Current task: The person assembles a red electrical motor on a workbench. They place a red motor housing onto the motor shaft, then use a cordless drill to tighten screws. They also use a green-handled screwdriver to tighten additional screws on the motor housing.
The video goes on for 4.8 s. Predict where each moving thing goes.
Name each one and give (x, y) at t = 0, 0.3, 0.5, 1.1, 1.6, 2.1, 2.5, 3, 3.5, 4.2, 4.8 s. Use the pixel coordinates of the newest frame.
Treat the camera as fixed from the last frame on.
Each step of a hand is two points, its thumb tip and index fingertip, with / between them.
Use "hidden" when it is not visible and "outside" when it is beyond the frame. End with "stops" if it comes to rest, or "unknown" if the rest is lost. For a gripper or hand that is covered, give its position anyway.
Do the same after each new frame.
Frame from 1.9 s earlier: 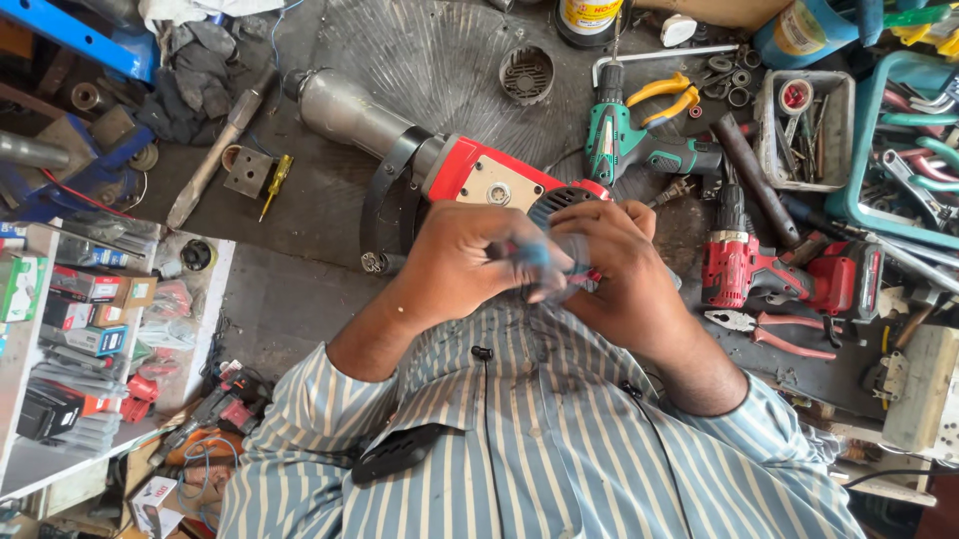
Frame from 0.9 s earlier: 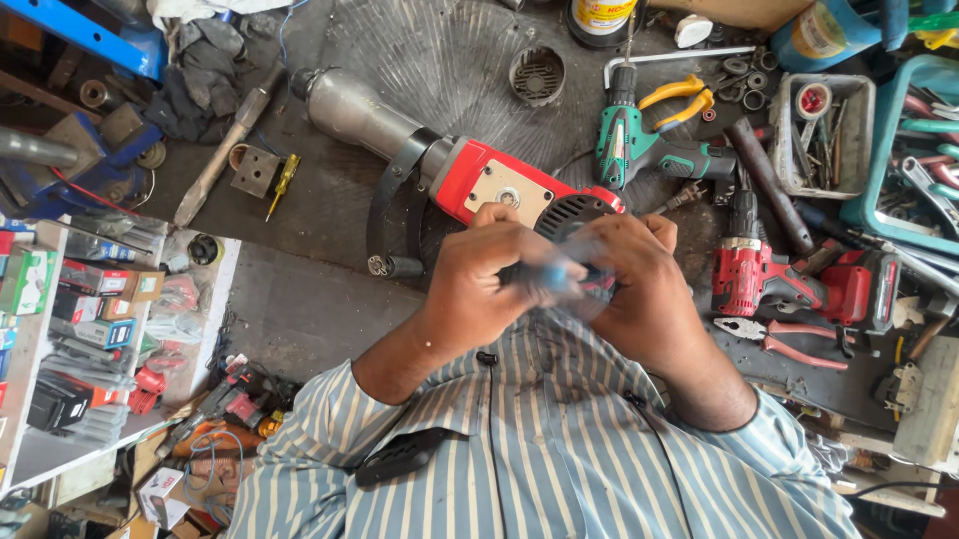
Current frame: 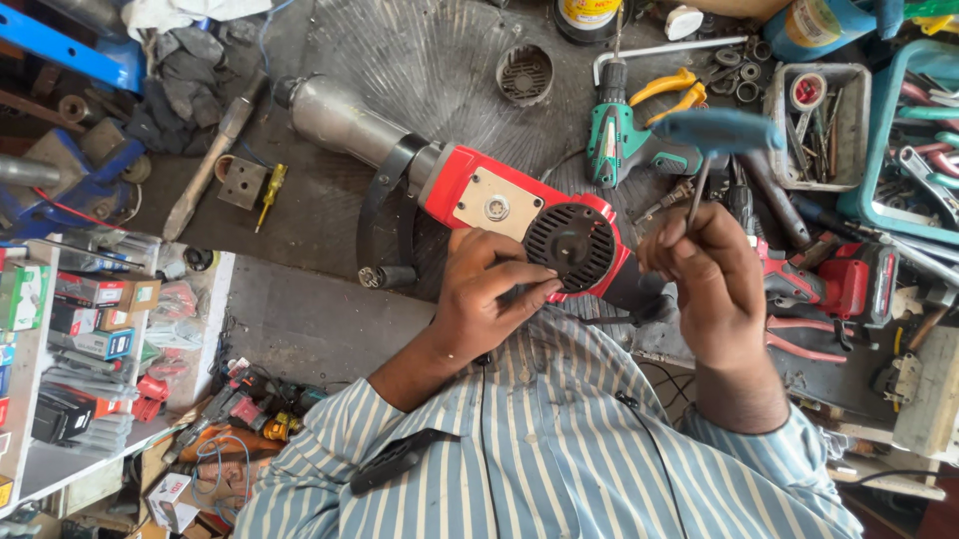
red demolition hammer: (472, 192) (472, 192) (472, 192) (472, 192) (472, 192) (472, 192) (472, 192) (453, 222) (413, 232) (427, 240) (432, 252)
blue T-handle hex key: (709, 156) (668, 74) (561, 7) outside (501, 10) (418, 33) (373, 66) stops
round black vented cover: (569, 247) (584, 226) (587, 230) (527, 142) (439, 95) stops
left hand: (553, 289)/(544, 274) (561, 217)/(556, 191) (604, 297)/(602, 152) (548, 149)/(528, 85) outside (416, 33)/(415, 21) (490, 209)/(491, 157) (468, 315)/(469, 234) (415, 309)/(416, 258) (396, 310)/(407, 275) (320, 309)/(249, 258)
right hand: (678, 244)/(661, 239) (669, 168)/(646, 158) (594, 62)/(577, 60) outside (540, 46)/(528, 45) (592, 124)/(575, 81) (679, 253)/(647, 249) (623, 340)/(596, 305) (571, 354)/(555, 318) (586, 345)/(571, 332) (565, 359)/(550, 345)

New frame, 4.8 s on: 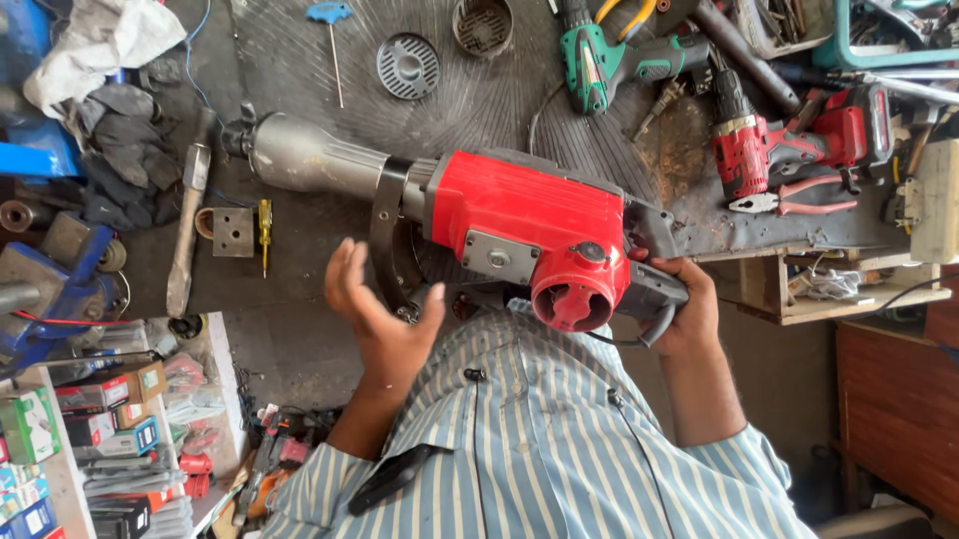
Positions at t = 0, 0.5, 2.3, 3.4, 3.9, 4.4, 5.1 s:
red demolition hammer: (491, 210) (493, 199) (541, 193) (532, 189) (528, 191) (535, 188) (539, 187)
green cordless drill: (604, 63) (604, 63) (601, 36) (681, 175) (680, 172) (648, 232) (647, 206)
left hand: (433, 290)/(360, 259) (418, 263)/(403, 238) (610, 283)/(619, 273) (647, 259)/(651, 251) (637, 259)/(643, 253) (628, 259)/(647, 251) (640, 272)/(643, 241)
right hand: (666, 262)/(645, 255) (669, 250)/(652, 235) (655, 87)/(656, 25) (792, 286)/(790, 217) (780, 288)/(796, 214) (770, 321)/(698, 249) (769, 303)/(725, 255)

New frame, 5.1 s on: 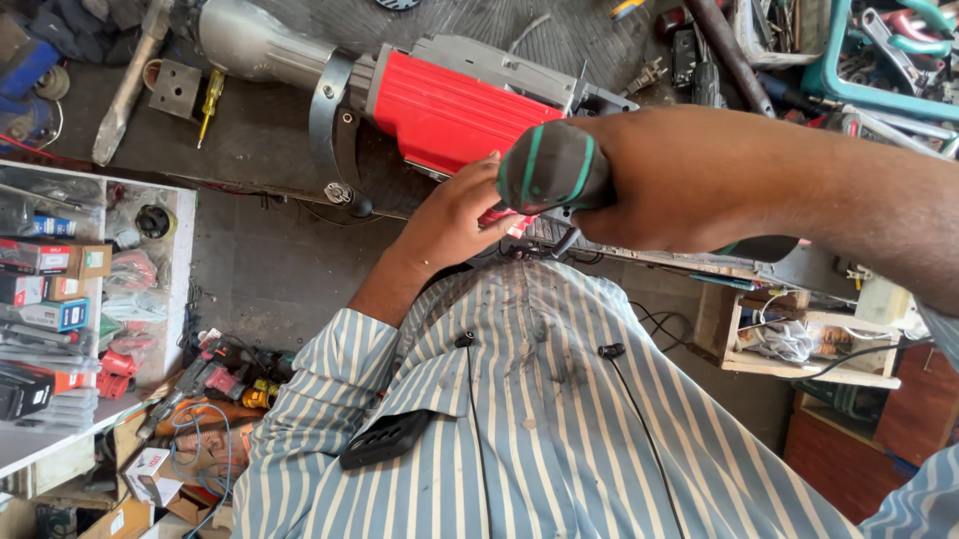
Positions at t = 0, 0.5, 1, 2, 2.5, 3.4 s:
green cordless drill: (554, 169) (571, 173) (805, 161) (703, 92) (640, 189) (651, 165)
left hand: (517, 220)/(521, 182) (512, 216)/(508, 196) (498, 149)/(493, 136) (501, 179)/(506, 158) (487, 183)/(488, 172) (487, 181)/(487, 168)
right hand: (584, 227)/(559, 173) (600, 235)/(556, 170) (768, 216)/(737, 103) (655, 152)/(725, 51) (672, 223)/(652, 161) (674, 202)/(666, 142)

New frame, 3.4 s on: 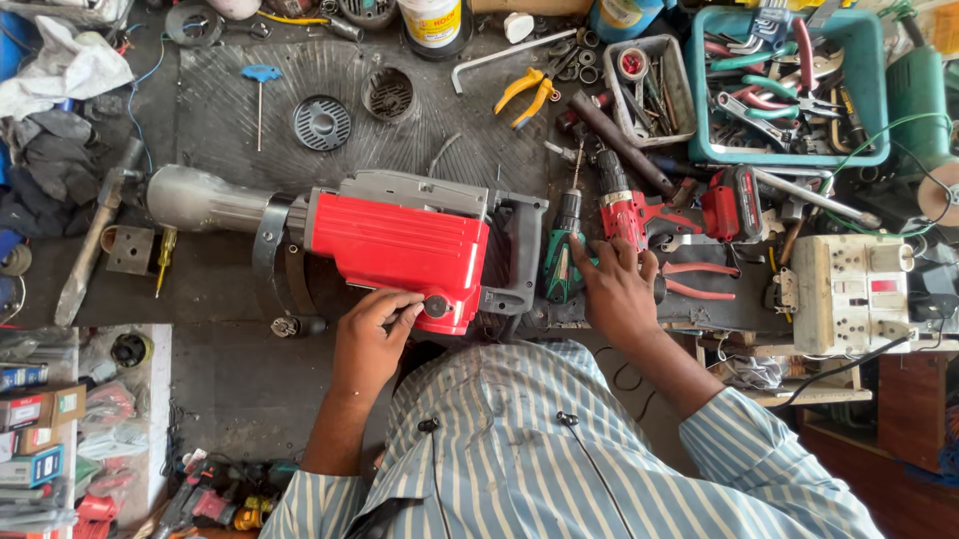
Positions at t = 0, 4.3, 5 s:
green cordless drill: (568, 258) (587, 268) (587, 268)
green-handled screwdriver: hidden outside (510, 223)
left hand: (418, 306)/(416, 294) (459, 252)/(464, 237) (411, 294)/(413, 306)
right hand: (596, 285)/(575, 237) outside (603, 177)/(579, 188)

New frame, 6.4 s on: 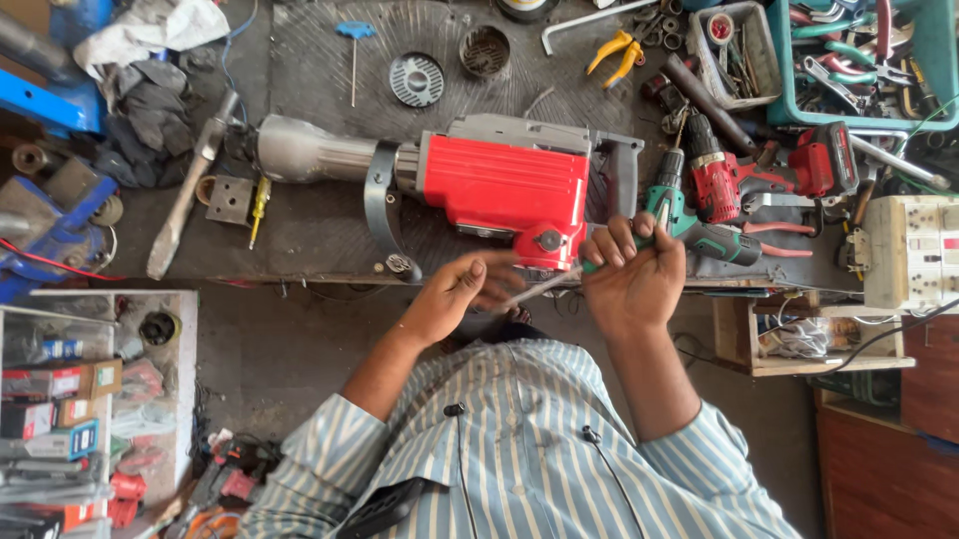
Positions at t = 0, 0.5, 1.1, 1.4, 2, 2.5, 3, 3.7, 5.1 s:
red demolition hammer: (477, 177) (477, 177) (477, 177) (476, 172) (483, 174) (485, 172) (489, 169) (497, 149) (497, 149)
green-handled screwdriver: (577, 271) (587, 197) (592, 204) (577, 209) (576, 206) (578, 204) (581, 230) (573, 208) (563, 202)
left hand: (495, 261)/(525, 256) (560, 233)/(562, 228) (570, 227)/(571, 232) (556, 232)/(557, 217) (556, 227)/(557, 211) (546, 227)/(555, 212) (541, 244)/(549, 223) (594, 199)/(619, 204) (577, 199)/(571, 161)
right hand: (657, 223)/(644, 231) (618, 181)/(600, 180) (644, 160)/(603, 188) (595, 165)/(580, 205) (582, 172)/(563, 196) (589, 175)/(567, 197) (603, 195)/(574, 225) (572, 221)/(550, 206) (553, 227)/(542, 242)

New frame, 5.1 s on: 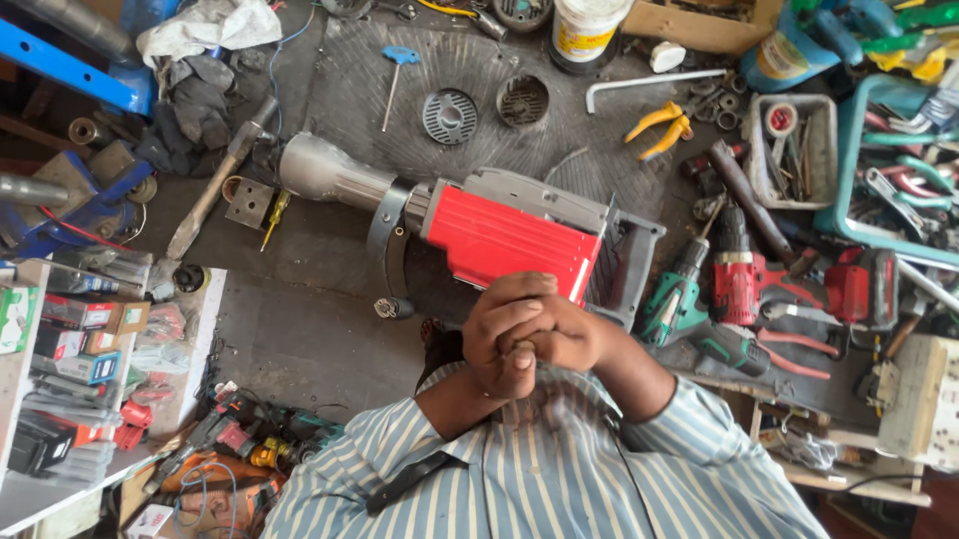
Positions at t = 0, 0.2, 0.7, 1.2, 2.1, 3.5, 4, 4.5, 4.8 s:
green-handled screwdriver: (524, 329) (513, 324) (536, 308) (535, 326) (548, 300) (529, 302) (547, 307) (538, 318) (536, 341)
left hand: (526, 347)/(533, 300) (507, 358)/(492, 290) (542, 341)/(570, 328) (569, 377)/(569, 311) (545, 328)/(526, 304) (545, 334)/(528, 313) (560, 339)/(541, 315) (562, 349)/(554, 302) (561, 391)/(588, 358)
right hand: (514, 344)/(505, 351) (537, 331)/(536, 348) (533, 327)/(534, 301) (538, 320)/(533, 312) (526, 324)/(535, 314) (530, 334)/(536, 322) (532, 326)/(536, 317) (538, 337)/(533, 332) (533, 333)/(531, 322)

